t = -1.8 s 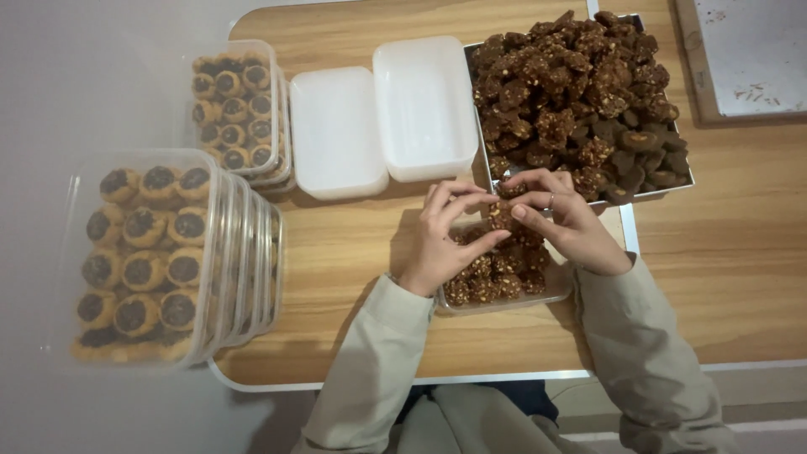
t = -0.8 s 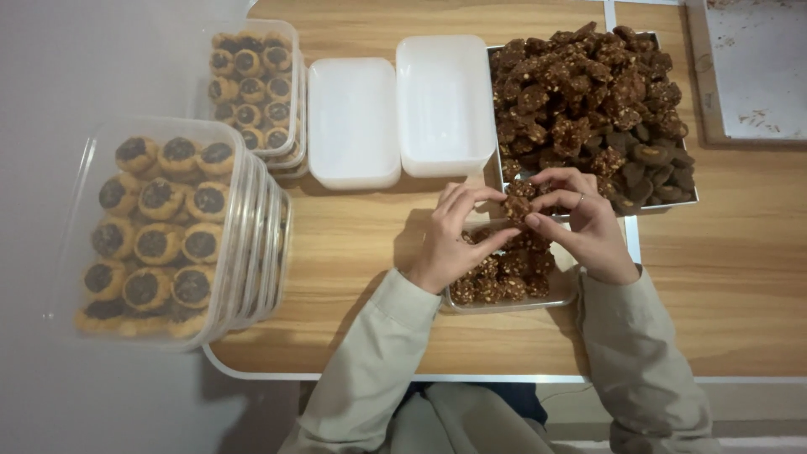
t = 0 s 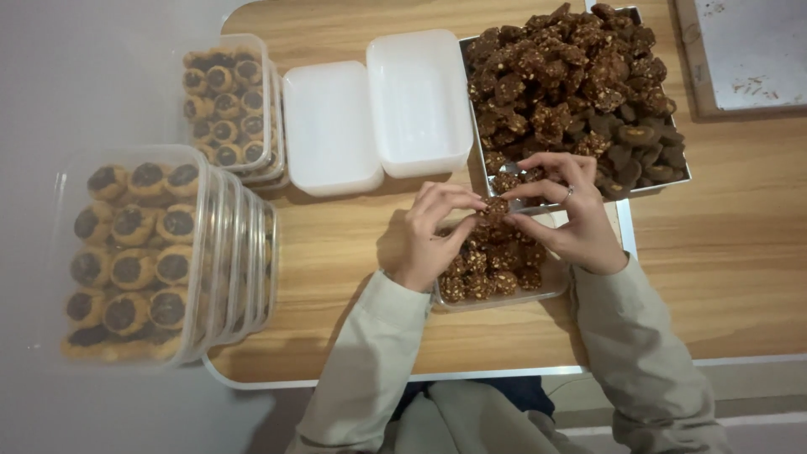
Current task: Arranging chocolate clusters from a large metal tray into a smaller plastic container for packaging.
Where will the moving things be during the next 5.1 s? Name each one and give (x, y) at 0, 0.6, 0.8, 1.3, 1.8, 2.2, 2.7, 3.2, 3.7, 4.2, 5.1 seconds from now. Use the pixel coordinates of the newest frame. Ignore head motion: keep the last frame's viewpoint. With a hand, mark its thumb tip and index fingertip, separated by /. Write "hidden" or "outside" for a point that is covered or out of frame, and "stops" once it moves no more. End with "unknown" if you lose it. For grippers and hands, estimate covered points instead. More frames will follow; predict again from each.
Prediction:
nutty chocolate cluster: (496, 209) (494, 209) (496, 209) (512, 228) (503, 230) stops
left hand: (482, 213)/(486, 206) (495, 223)/(485, 207) (494, 223)/(485, 207) (451, 185)/(465, 189) (440, 182)/(455, 185) stops
right hand: (503, 215)/(505, 191) (504, 212)/(499, 196) (503, 212)/(500, 194) (518, 242)/(517, 214) (512, 241)/(518, 221) (505, 243)/(517, 216) (513, 240)/(510, 219) (508, 242)/(508, 218) (512, 238)/(511, 217) (510, 231)/(515, 219) (544, 185)/(544, 172)

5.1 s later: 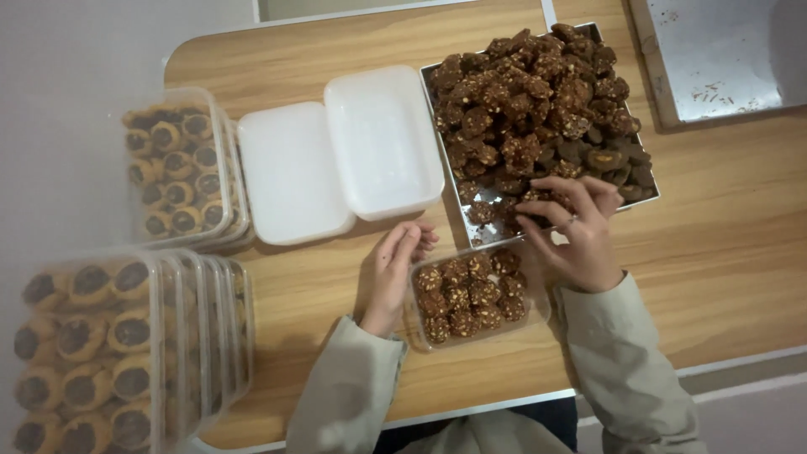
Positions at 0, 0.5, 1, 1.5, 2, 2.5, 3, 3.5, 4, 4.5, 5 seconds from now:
small nutty chocolate cluster: hidden hidden hidden hidden (501, 189) (510, 213) (509, 218) (509, 223) (508, 228) (507, 257) (506, 258)
right hand: (519, 219)/(519, 207) (515, 196)/(513, 192) (500, 168)/(500, 155) (499, 168)/(504, 157) (503, 204)/(511, 180) (525, 213)/(516, 211) (503, 218)/(498, 204) (485, 219)/(496, 203) (504, 243)/(513, 215) (510, 267)/(516, 242) (508, 267)/(512, 243)

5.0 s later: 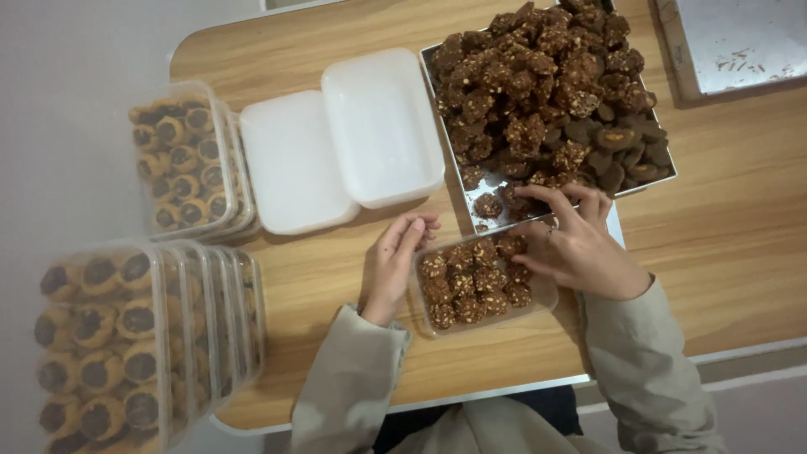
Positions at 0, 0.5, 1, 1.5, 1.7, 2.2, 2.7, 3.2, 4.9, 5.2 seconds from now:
left hand: (419, 222)/(434, 219) (420, 220)/(434, 217) (420, 219)/(434, 216) (421, 220)/(435, 216) (420, 221)/(435, 216) (417, 222)/(441, 221) (422, 222)/(434, 214) (422, 224)/(434, 215) (426, 217)/(436, 208) (435, 223)/(441, 211)
right hand: (513, 254)/(517, 229) (511, 255)/(514, 229) (512, 255)/(516, 231) (515, 250)/(520, 225) (538, 218)/(533, 205) (535, 204)/(536, 193) (514, 201)/(513, 188) (529, 227)/(533, 215) unknown

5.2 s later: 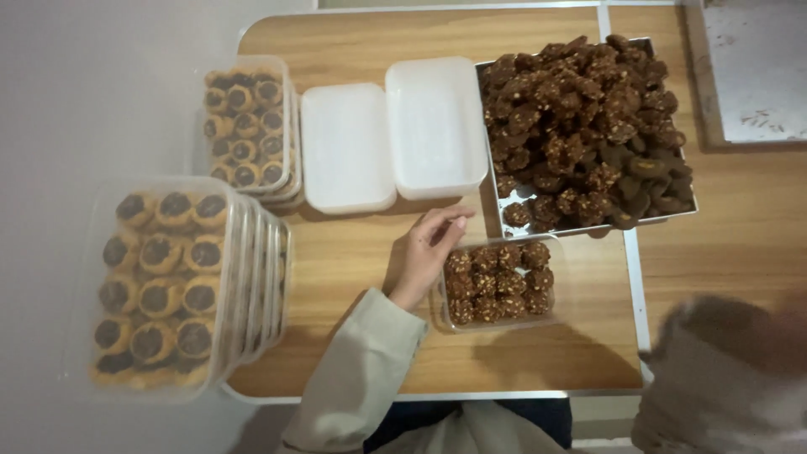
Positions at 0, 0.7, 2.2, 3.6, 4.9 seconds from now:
left hand: (464, 220)/(471, 210) (476, 237)/(476, 221) (475, 208)/(485, 206) (458, 205)/(472, 207) (450, 200)/(479, 212)
right hand: (711, 145)/(722, 136) (602, 129)/(618, 120) (640, 164)/(651, 158) (647, 171)/(694, 157) (648, 174)/(700, 152)

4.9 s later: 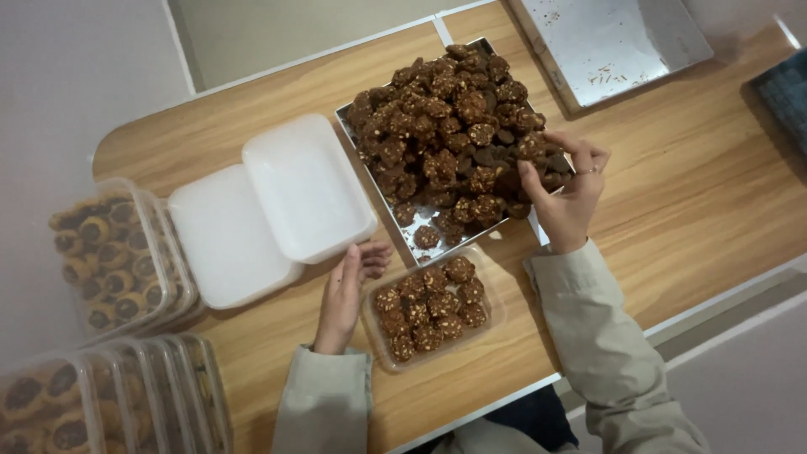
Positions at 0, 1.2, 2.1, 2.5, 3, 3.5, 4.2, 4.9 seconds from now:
flat-bottomed nutty chocolate cluster: (532, 146) (501, 162) (541, 139) (550, 138) (554, 145) (494, 198) (468, 285) (468, 285)
left hand: (350, 247)/(387, 245) (362, 246)/(385, 244) (366, 248)/(386, 244) stops
right hand: (518, 161)/(549, 130) (492, 170)/(518, 160) (550, 145)/(546, 132) (576, 135)/(546, 136) (581, 143)/(544, 135) (498, 209)/(494, 177) (466, 306)/(456, 255) (474, 309)/(472, 265)

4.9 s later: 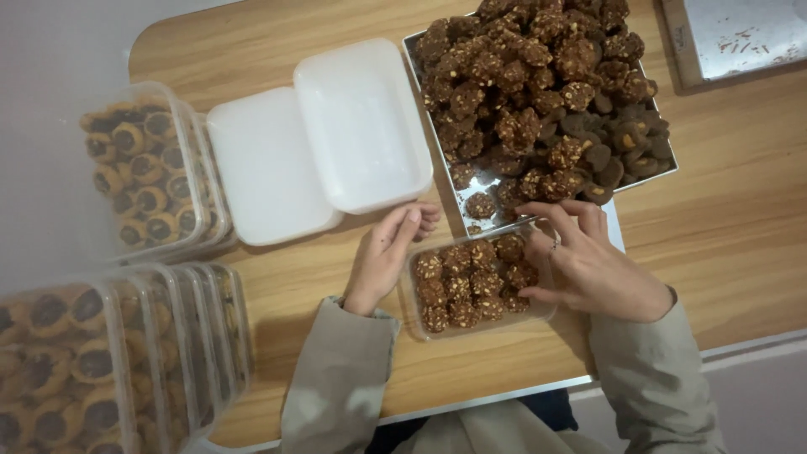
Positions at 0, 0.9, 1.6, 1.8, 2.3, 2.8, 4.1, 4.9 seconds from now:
round nutty chocolate cluster: (479, 206) (479, 206) (479, 206) (480, 203) (498, 191) (533, 180) (593, 142) (597, 146)
right hand: (522, 299)/(532, 253) (530, 212)/(531, 200) (480, 214)/(496, 196) (485, 220)/(500, 198) (494, 202)/(501, 176) (525, 200)/(532, 165) (591, 161)/(601, 131) (617, 155)/(596, 122)

